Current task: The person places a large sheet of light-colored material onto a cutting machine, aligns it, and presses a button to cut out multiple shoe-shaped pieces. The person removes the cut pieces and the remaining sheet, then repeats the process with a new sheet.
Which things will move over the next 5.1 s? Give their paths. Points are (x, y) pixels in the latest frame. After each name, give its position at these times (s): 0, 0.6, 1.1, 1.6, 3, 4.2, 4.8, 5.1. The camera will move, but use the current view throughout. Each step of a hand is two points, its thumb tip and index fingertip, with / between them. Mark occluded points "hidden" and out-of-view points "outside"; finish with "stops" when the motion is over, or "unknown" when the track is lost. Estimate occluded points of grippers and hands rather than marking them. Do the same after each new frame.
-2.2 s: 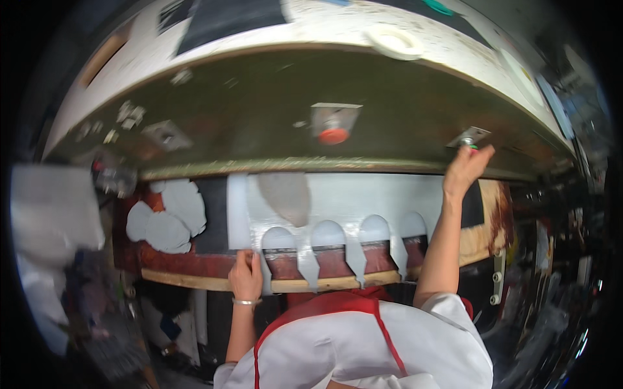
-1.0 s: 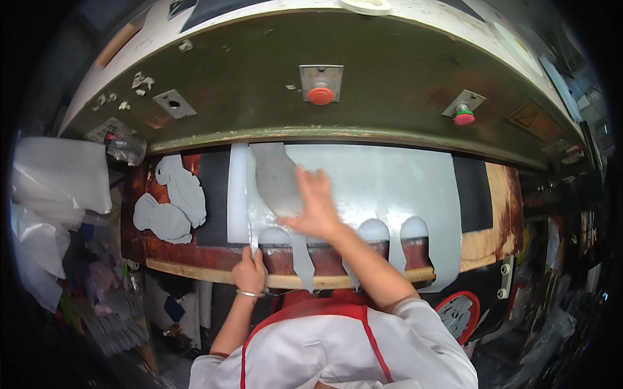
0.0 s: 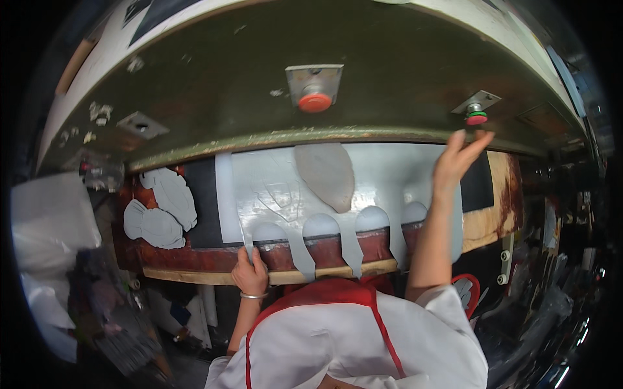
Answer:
shoe-shaped metal cutting die: (324, 170) (324, 170) (324, 170) (350, 203) hidden (401, 150) stops
large light gray sheet: (355, 193) (346, 168) (360, 197) (354, 232) (300, 148) (333, 175) (321, 166) (319, 159)
red-brown wooden sliding table: (326, 253) (329, 214) (334, 255) (336, 311) (225, 163) (308, 248) (323, 187) (337, 172)
left hand: (255, 248)/(250, 247) (241, 209)/(242, 217) (248, 260)/(252, 266) (253, 317)/(260, 322) (257, 145)/(253, 152) (235, 240)/(242, 246) (225, 182)/(230, 194) (219, 179)/(223, 187)
right hand: (437, 127)/(477, 123) (404, 183)/(422, 171) (386, 213)/(410, 186) (366, 268)/(382, 211) (367, 138)/(388, 109) (395, 198)/(421, 172) (421, 86)/(471, 83) (434, 132)/(465, 124)

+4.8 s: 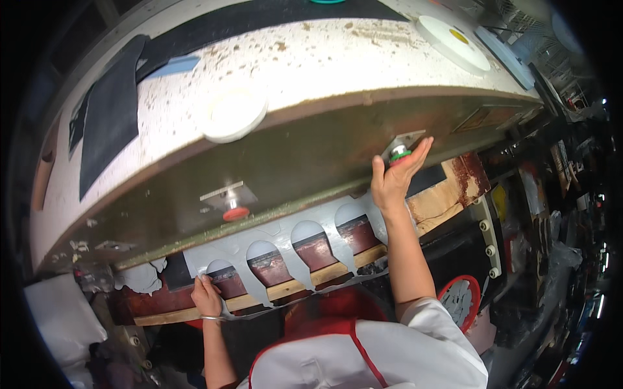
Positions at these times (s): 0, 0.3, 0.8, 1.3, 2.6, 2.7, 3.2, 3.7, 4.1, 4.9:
shoe-shaped metal cutting die: (357, 211) (356, 210) (353, 210) (367, 253) hidden hidden hidden (457, 280) stops
large light gray sheet: (287, 233) (283, 225) (313, 253) (315, 289) (289, 271) (283, 274) (277, 276) (313, 305) (320, 302) (312, 320)
red-brown wooden sliding table: (292, 265) (302, 249) (328, 274) (318, 327) (321, 321) stops
gray shoe-shaped cut pieces: (306, 321) (306, 321) (306, 321) (306, 321) (306, 321) (306, 321) (306, 321) (306, 321) (302, 329) (177, 309)
left hand: (203, 278)/(210, 284) (197, 275)/(203, 278) (203, 296)/(200, 289) (211, 338)/(202, 330) (358, 327)/(366, 302) (362, 308)/(371, 297) (367, 276)/(364, 244) (271, 347)/(283, 350) (315, 369)/(326, 345) (196, 349)/(186, 339)
right hand: (370, 153)/(426, 137) (392, 182)/(424, 167) (403, 244)/(411, 238) (365, 291)/(380, 260) (388, 296)/(378, 296) (390, 301)/(384, 299) (386, 310)/(388, 304) (355, 344)/(355, 343) (347, 321)/(350, 348) (321, 374)/(322, 368)

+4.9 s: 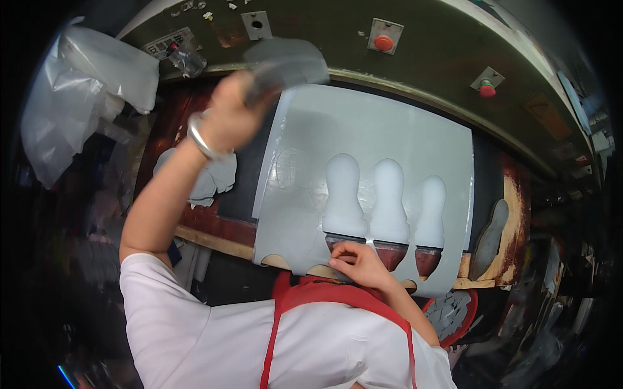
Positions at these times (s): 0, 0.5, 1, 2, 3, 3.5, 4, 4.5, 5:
shoe-shaped metal cutting die: (490, 239) (490, 239) (490, 239) hidden (483, 219) (324, 136) (327, 121) stops
large light gray sheet: (365, 180) (357, 171) (261, 164) (353, 139) (375, 168) (381, 164) (376, 148) (374, 133) (376, 146)
red-brown wooden sliding table: (336, 255) (336, 255) (336, 255) (336, 255) (336, 255) (336, 255) (342, 229) (342, 189) (348, 197)
gray shoe-shaped cut pieces: (290, 199) (298, 204) (133, 124) (221, 142) stops
left hand: (267, 103)/(277, 80) (289, 236)/(309, 218) (99, 128)/(108, 120) (331, 149)/(321, 127) (304, 199)/(299, 175) (300, 193)/(290, 168) (281, 159)/(275, 140) (293, 127)/(287, 132) (287, 151)/(283, 159)
right hand: (329, 261)/(332, 258) (329, 246)/(327, 250) outside/(279, 368) (440, 169)/(456, 150) (467, 243)/(484, 235) (309, 171)/(324, 144) (465, 104)/(487, 112) (470, 110)/(498, 117) (441, 179)/(442, 176)

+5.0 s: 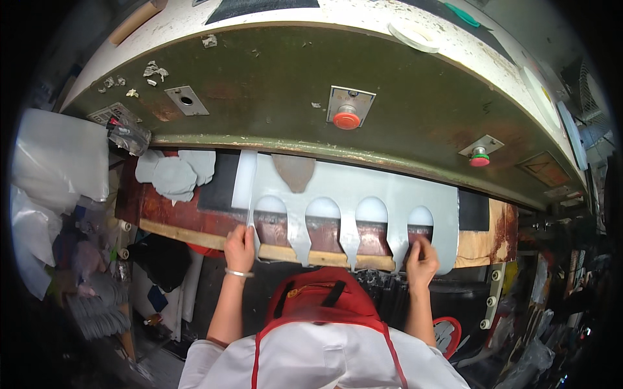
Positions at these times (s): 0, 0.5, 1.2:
shoe-shaped metal cutting die: (294, 170) (286, 205) (338, 195)
large light gray sheet: (350, 194) (350, 229) (353, 231)
red-brown wooden sliding table: (326, 236) (314, 310) (314, 286)
left hand: (251, 227)/(249, 234) (248, 293)/(247, 296) (250, 268)/(247, 273)
right hand: (418, 241)/(420, 236) (281, 259)/(290, 221) (328, 232)/(358, 188)

